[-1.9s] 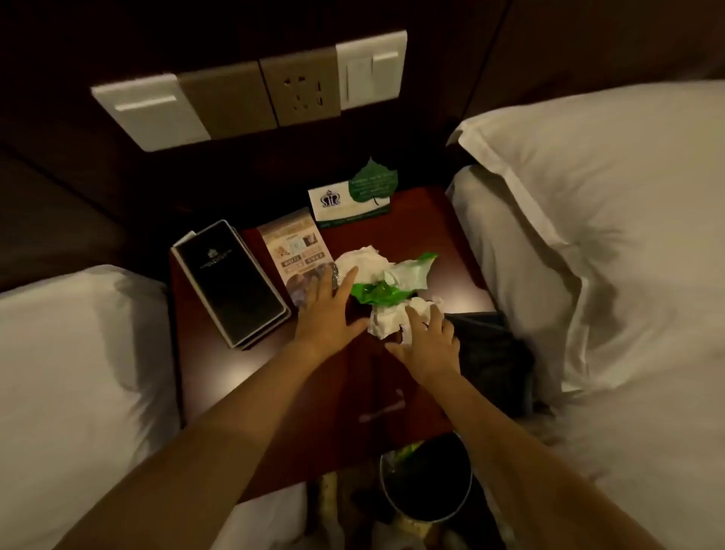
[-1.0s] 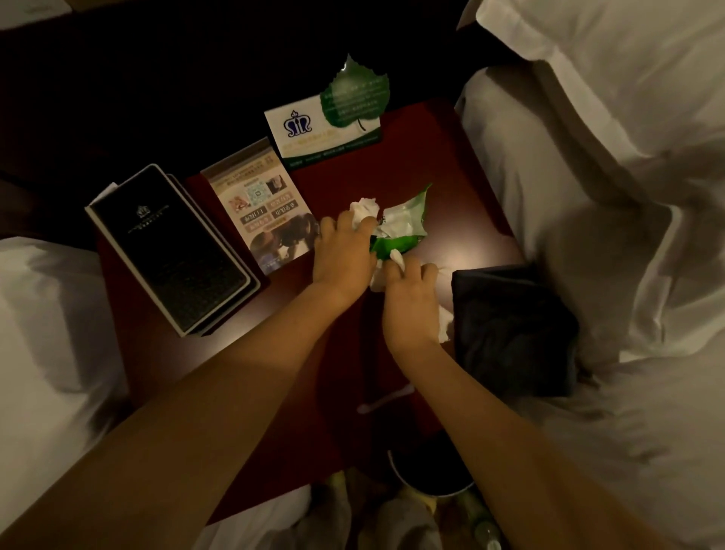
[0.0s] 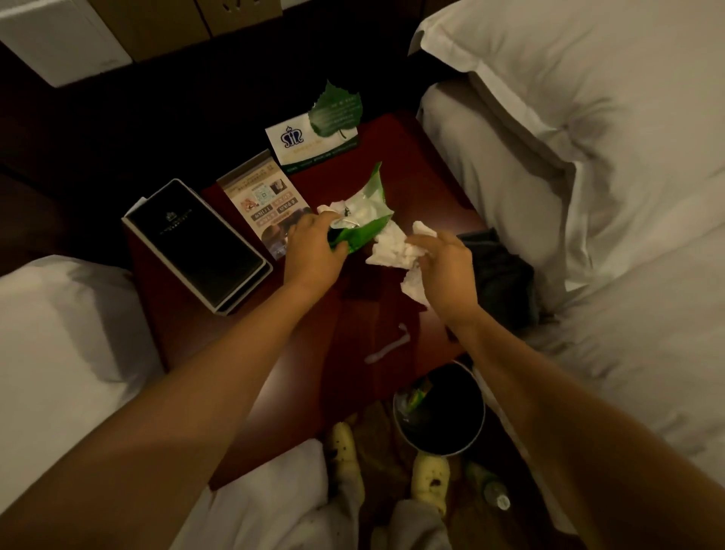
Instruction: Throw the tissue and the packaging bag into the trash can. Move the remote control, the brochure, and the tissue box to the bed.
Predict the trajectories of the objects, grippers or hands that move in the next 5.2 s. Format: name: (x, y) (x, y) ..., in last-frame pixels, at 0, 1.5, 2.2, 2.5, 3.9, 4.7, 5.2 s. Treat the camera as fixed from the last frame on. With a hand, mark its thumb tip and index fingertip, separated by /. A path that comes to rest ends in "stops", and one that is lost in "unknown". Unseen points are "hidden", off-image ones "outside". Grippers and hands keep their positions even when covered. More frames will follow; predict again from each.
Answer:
green packaging bag with crumpled tissue: (360, 217) (430, 399) (429, 385) (416, 404) stops
crumpled white tissue: (406, 256) (457, 419) (451, 407) (448, 401) hidden hidden hidden
black leather box with crown logo: (197, 246) (197, 246) (197, 246) (197, 246) (197, 246) (182, 267) (54, 373)
left hand: (343, 241)/(336, 213) (432, 430)/(422, 404) (447, 408)/(421, 378) (457, 418)/(433, 386) (206, 266)/(151, 236) (151, 278)/(136, 283) (14, 398)/(7, 394)
right hand: (426, 264)/(411, 242) (454, 411)/(451, 397) (462, 398)/(464, 382) (468, 395)/(468, 382) (223, 257)/(235, 207) (170, 252)/(192, 239) (27, 358)/(52, 341)

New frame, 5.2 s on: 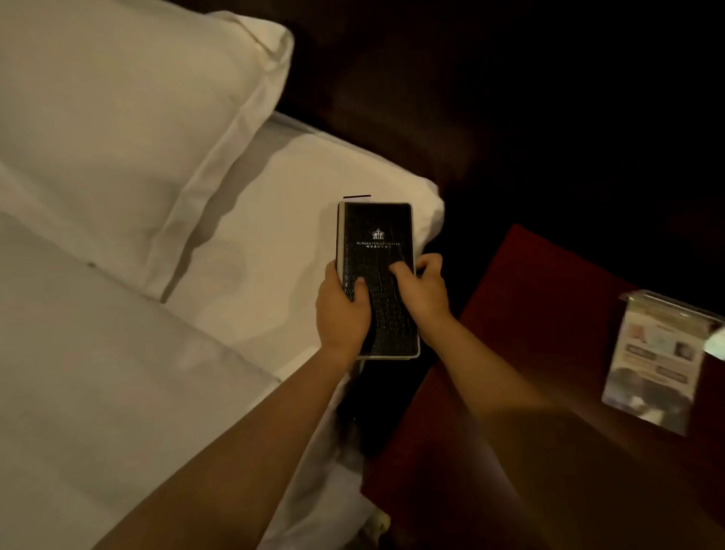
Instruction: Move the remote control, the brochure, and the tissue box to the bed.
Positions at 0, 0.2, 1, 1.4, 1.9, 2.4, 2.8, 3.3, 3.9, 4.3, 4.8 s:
black leather box with crown logo: (378, 279) (312, 278) (259, 297) stops
brochure in acrylic stand: (660, 362) (660, 362) (660, 362) (660, 362) (635, 351) (544, 337) (350, 325) (143, 403) (131, 416) (115, 417) (115, 417)
left hand: (357, 276)/(350, 263) (288, 280)/(281, 269) (375, 273)/(349, 243) (580, 343)/(558, 298) (621, 357)/(638, 325) (534, 363)/(545, 321) (333, 367)/(321, 325) (86, 469)/(56, 434) (66, 437)/(57, 389) (302, 371)/(302, 317) (575, 350)/(573, 313)
right hand: (392, 262)/(411, 266) (321, 259)/(339, 263) (422, 289)/(454, 260) (632, 368)/(688, 358) (665, 377)/(693, 356) (593, 362)/(584, 333) (385, 342)/(363, 320) (139, 430)/(129, 414) (182, 402)/(194, 360) (360, 365)/(394, 316) (627, 378)/(669, 352)

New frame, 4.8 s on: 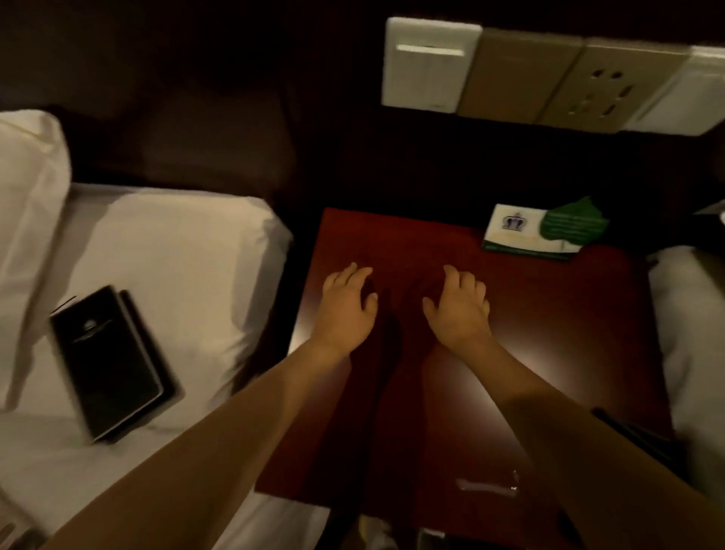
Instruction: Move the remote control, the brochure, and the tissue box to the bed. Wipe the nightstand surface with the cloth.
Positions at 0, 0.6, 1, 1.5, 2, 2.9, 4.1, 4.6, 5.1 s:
white sign with green leaf: (540, 230) (540, 230) (519, 239) (395, 247) (233, 281) (195, 262) (177, 258) stops
dark folded cloth: (640, 445) (640, 445) (640, 445) (640, 445) (640, 445) (640, 445) (640, 445) (662, 515) (648, 476)
left hand: (371, 289)/(367, 261) (487, 246)/(473, 211) (488, 253)/(493, 221) (363, 271)/(360, 241) (192, 313)/(172, 290) (162, 289)/(127, 275) (439, 354)/(431, 312) (471, 364)/(469, 325) (466, 365)/(465, 328)
right hand: (425, 294)/(449, 262) (555, 260)/(601, 240) (547, 260)/(568, 234) (423, 261)/(437, 231) (254, 285)/(264, 250) (203, 258)/(228, 223) (506, 388)/(526, 368) (597, 466)/(619, 439) (580, 439)/(597, 412)

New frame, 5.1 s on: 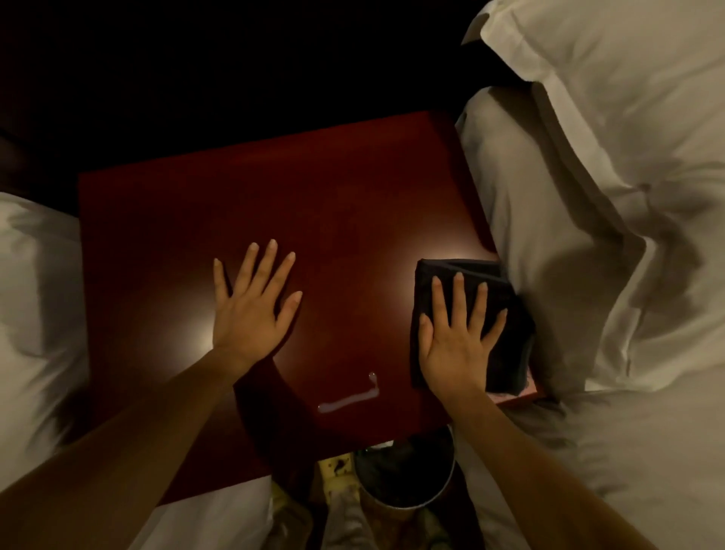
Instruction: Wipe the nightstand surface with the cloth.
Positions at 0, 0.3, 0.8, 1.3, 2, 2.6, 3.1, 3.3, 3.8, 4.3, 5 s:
dark folded cloth: (471, 327) (446, 268) (394, 165) (369, 166) (345, 273) (335, 374) (304, 440) (286, 427) (243, 327) (205, 238) (169, 208)
left hand: (297, 293)/(289, 254) (297, 292)/(288, 252) (298, 292)/(290, 253) (298, 291)/(291, 253) (267, 337)/(255, 293) (222, 409)/(210, 363) (217, 419)/(204, 373) (218, 418)/(205, 372) stops
right hand: (424, 317)/(438, 285) (404, 266)/(416, 231) (362, 170)/(370, 138) (337, 163)/(347, 131) (318, 257)/(330, 222) (311, 350)/(324, 308) (278, 407)/(294, 362) (262, 401)/(276, 356) (227, 322)/(236, 281) (197, 242)/(200, 204) (153, 213)/(154, 176)

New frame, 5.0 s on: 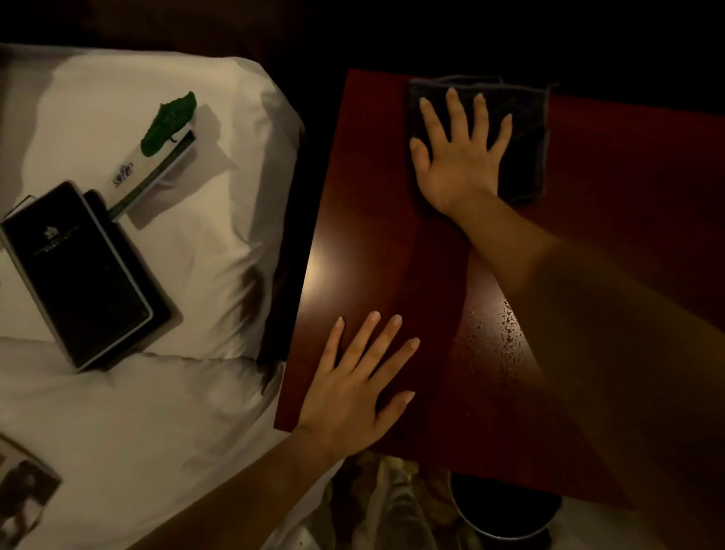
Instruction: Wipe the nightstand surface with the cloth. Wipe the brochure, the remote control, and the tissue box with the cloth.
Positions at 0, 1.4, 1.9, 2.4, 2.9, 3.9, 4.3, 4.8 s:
brochure in acrylic stand: (20, 490) (20, 490) (20, 490) (20, 490) (20, 490) (20, 490) (20, 490) (33, 455)
dark folded cloth: (478, 144) (465, 258) (533, 369) (467, 410) (347, 332) (20, 408) outside outside
left hand: (407, 387)/(410, 333) (406, 384)/(410, 333) (408, 385)/(410, 333) (397, 380)/(398, 326) (311, 335)/(310, 286) outside outside outside
right hand: (416, 139)/(429, 98) (410, 271)/(411, 226) (467, 356)/(487, 312) (404, 392)/(429, 347) (290, 350)/(298, 296) (19, 399)/(2, 357) outside outside

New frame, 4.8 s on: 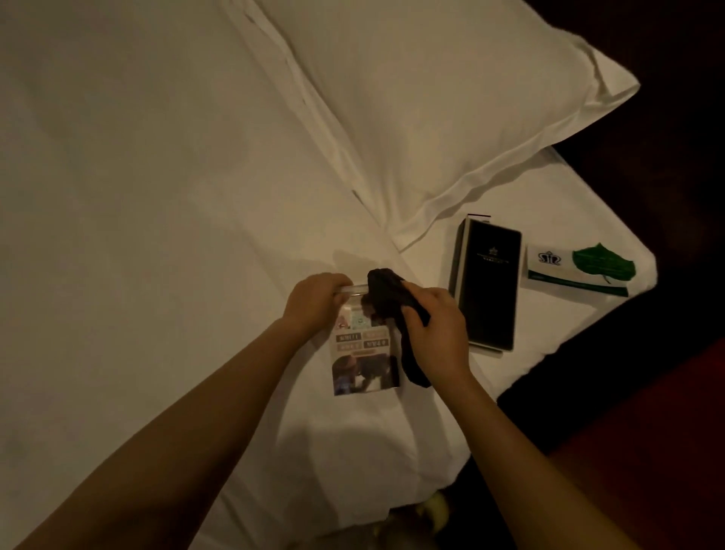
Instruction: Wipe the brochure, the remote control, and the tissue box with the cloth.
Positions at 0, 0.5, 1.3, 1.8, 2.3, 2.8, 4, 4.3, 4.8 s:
black leather box with crown logo: (488, 285) (488, 285) (488, 285) (488, 285) (488, 285) (488, 285) (503, 293) (513, 288) (508, 294)
brochure in acrylic stand: (364, 341) (372, 287) (436, 281) (456, 191) (456, 221) (390, 281) (387, 287) stops
dark folded cloth: (400, 321) (374, 298) (522, 288) (509, 244) (518, 209) (514, 273) (525, 302) (521, 268) (508, 261)
left hand: (349, 293)/(348, 298) (336, 239)/(338, 242) (382, 213)/(379, 218) (450, 281)/(467, 284) (461, 299)/(487, 302) (385, 331)/(392, 333) (501, 296)/(483, 286) (504, 288)/(500, 277) (499, 303)/(503, 285)
right hand: (409, 303)/(403, 278) (359, 334)/(362, 286) (527, 270)/(538, 232) (496, 229)/(515, 173) (514, 220)/(519, 162) (535, 255)/(529, 225) (527, 309)/(525, 278) (527, 263)/(525, 230) (508, 273)/(495, 242)

